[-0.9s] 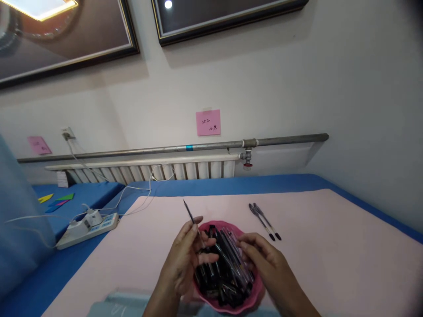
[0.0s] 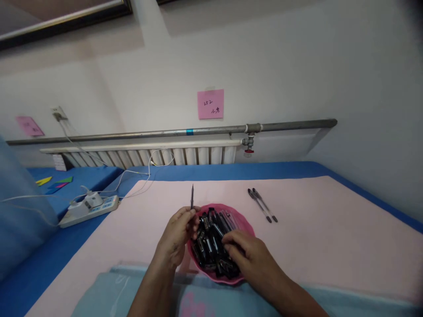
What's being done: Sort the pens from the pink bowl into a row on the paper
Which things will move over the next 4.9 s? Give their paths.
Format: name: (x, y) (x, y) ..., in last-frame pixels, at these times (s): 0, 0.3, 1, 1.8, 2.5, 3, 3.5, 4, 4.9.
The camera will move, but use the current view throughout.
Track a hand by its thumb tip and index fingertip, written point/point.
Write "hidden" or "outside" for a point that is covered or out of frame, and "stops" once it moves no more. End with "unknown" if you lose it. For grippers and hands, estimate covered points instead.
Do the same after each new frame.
clear-barrel black pen: (192, 210) (193, 210) (190, 210) (191, 210) (196, 213) (225, 229) (235, 234) (235, 234) (200, 219)
black pen grip: hidden hidden hidden hidden hidden (252, 213) (252, 213) (243, 220) (204, 203)
left hand: (199, 208)/(201, 209) (199, 208)/(201, 210) (197, 207)/(198, 208) (198, 207)/(200, 209) (204, 211)/(204, 214) (231, 226)/(227, 240) (240, 231)/(232, 249) (243, 229)/(234, 246) (204, 206)/(209, 212)
right hand: (228, 245)/(221, 248) (217, 253)/(210, 254) (229, 262)/(221, 265) (230, 248)/(223, 250) (229, 255)/(222, 263) (254, 213)/(250, 207) (249, 215)/(251, 209) (241, 220)/(243, 226) (245, 217)/(242, 218)

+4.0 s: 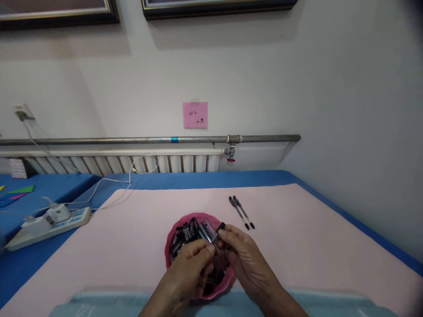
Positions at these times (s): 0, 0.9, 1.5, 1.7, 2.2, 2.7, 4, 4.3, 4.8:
clear-barrel black pen: (212, 244) (179, 230) (162, 224) (166, 225) (169, 227) (169, 226) (182, 228) (183, 228) (195, 238)
black pen grip: (220, 229) (184, 213) (166, 206) (170, 208) (173, 209) (174, 209) (187, 215) (188, 215) (202, 229)
left hand: (219, 238)/(211, 256) (183, 216)/(188, 222) (168, 211)/(172, 213) (171, 212)/(176, 214) (174, 213)/(179, 215) (174, 213)/(179, 215) (187, 218)/(187, 228) (188, 219)/(188, 229) (201, 229)/(200, 239)
right hand: (218, 230)/(220, 235) (223, 226)/(220, 227) (217, 225)/(210, 225) (210, 226)/(200, 221) (208, 230)/(200, 227) (208, 234)/(202, 230) (208, 236)/(204, 239) (208, 227)/(203, 231) (214, 210)/(215, 215)

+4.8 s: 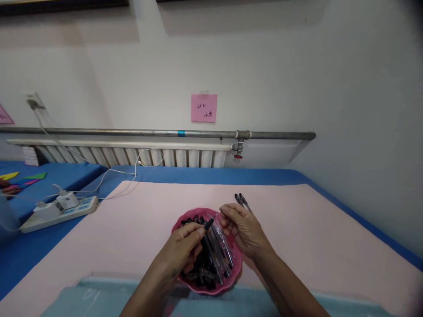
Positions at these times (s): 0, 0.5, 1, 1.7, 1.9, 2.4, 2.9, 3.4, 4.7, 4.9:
clear-barrel black pen: (202, 233) (203, 233) (205, 234) (207, 238) (208, 237) (210, 235) (209, 233) (211, 232) (186, 224) (185, 223)
black pen grip: (208, 225) (210, 226) (212, 228) (215, 229) (216, 229) (217, 227) (215, 226) (217, 225) (182, 204) (179, 202)
left hand: (208, 224)/(206, 235) (209, 225)/(206, 236) (212, 227)/(207, 236) (211, 229)/(211, 238) (211, 229)/(209, 238) (214, 226)/(210, 239) (212, 224)/(206, 238) (215, 224)/(210, 238) (191, 215)/(192, 217) (186, 213)/(187, 211)
right hand: (221, 207)/(222, 211) (220, 214)/(220, 214) (220, 222)/(221, 213) (222, 221)/(224, 212) (222, 222)/(222, 214) (217, 215)/(226, 225) (218, 215)/(217, 218) (221, 215)/(216, 212) (223, 215)/(221, 215) (220, 219)/(219, 220)

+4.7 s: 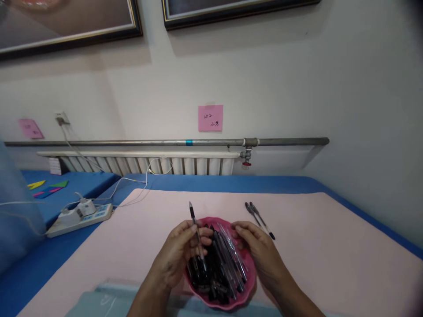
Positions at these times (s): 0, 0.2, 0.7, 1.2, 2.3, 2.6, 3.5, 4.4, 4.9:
clear-barrel black pen: (198, 234) (196, 233) (191, 227) (192, 226) (212, 236) stops
black pen grip: (192, 213) (190, 212) (184, 208) (184, 206) (198, 219) stops
left hand: (202, 225)/(203, 226) (197, 223)/(198, 221) (192, 220)/(193, 215) (192, 220)/(193, 214) (216, 233)/(211, 228) (217, 232)/(212, 228) (217, 230)/(212, 230) (219, 233)/(214, 233) (220, 233)/(214, 232)
right hand: (234, 225)/(231, 225) (231, 229)/(230, 230) (232, 238)/(227, 238) (237, 274)/(229, 280) (230, 262)/(229, 266) (232, 258)/(230, 262) (231, 261)/(229, 270) (228, 260)/(228, 274) (226, 264)/(227, 277)

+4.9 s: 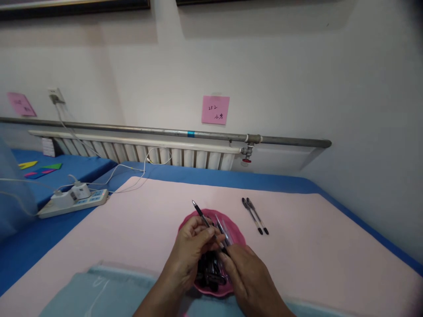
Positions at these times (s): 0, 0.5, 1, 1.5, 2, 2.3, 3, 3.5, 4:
clear-barrel black pen: (210, 228) (195, 217) (200, 225) (213, 237) (224, 250) (229, 253) (224, 222) (268, 212) (264, 216)
black pen grip: (198, 210) (185, 202) (196, 204) (217, 222) (233, 242) hidden hidden hidden hidden
black and clear pen cap: hidden hidden hidden (250, 230) (256, 229) (242, 236) (215, 201) (263, 202) (256, 204)
left hand: (218, 224)/(212, 223) (204, 216)/(198, 213) (206, 222)/(204, 218) (218, 240)/(219, 231) (226, 260)/(232, 255) (235, 258)/(237, 257) (222, 230)/(219, 226) (214, 226)/(212, 222) (199, 214)/(196, 215)
right hand: (222, 254)/(221, 266) (223, 263)/(219, 270) (219, 268)/(208, 267) (241, 234)/(238, 227) (253, 222)/(248, 231) (235, 231)/(237, 245) (232, 242)/(229, 241) (278, 226)/(276, 229) (274, 221)/(269, 223)

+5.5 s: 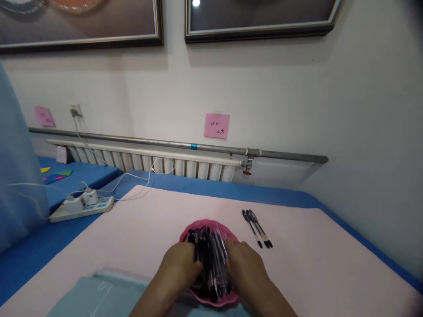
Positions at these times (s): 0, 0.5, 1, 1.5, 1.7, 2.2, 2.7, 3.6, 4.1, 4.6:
clear-barrel black pen: hidden (188, 222) (191, 225) (194, 228) (196, 229) (195, 229) (212, 249) (198, 232) (216, 251) (217, 251)
black pen grip: hidden hidden hidden hidden hidden hidden hidden hidden (242, 222) (234, 228)
left hand: (193, 263)/(196, 266) (187, 229)/(181, 238) (195, 221)/(189, 225) (199, 223)/(191, 227) (200, 223)/(192, 226) (200, 224)/(192, 227) (215, 248)/(216, 242) (201, 240)/(202, 234) (212, 260)/(219, 257) (216, 258)/(219, 256)
right hand: (229, 254)/(224, 254) (222, 247)/(217, 247) (205, 261)/(205, 265) (209, 259)/(209, 266) (210, 259)/(209, 267) (208, 261)/(207, 265) (211, 246)/(208, 246) (213, 289)/(212, 299) (245, 219)/(242, 215) (234, 225)/(234, 218)

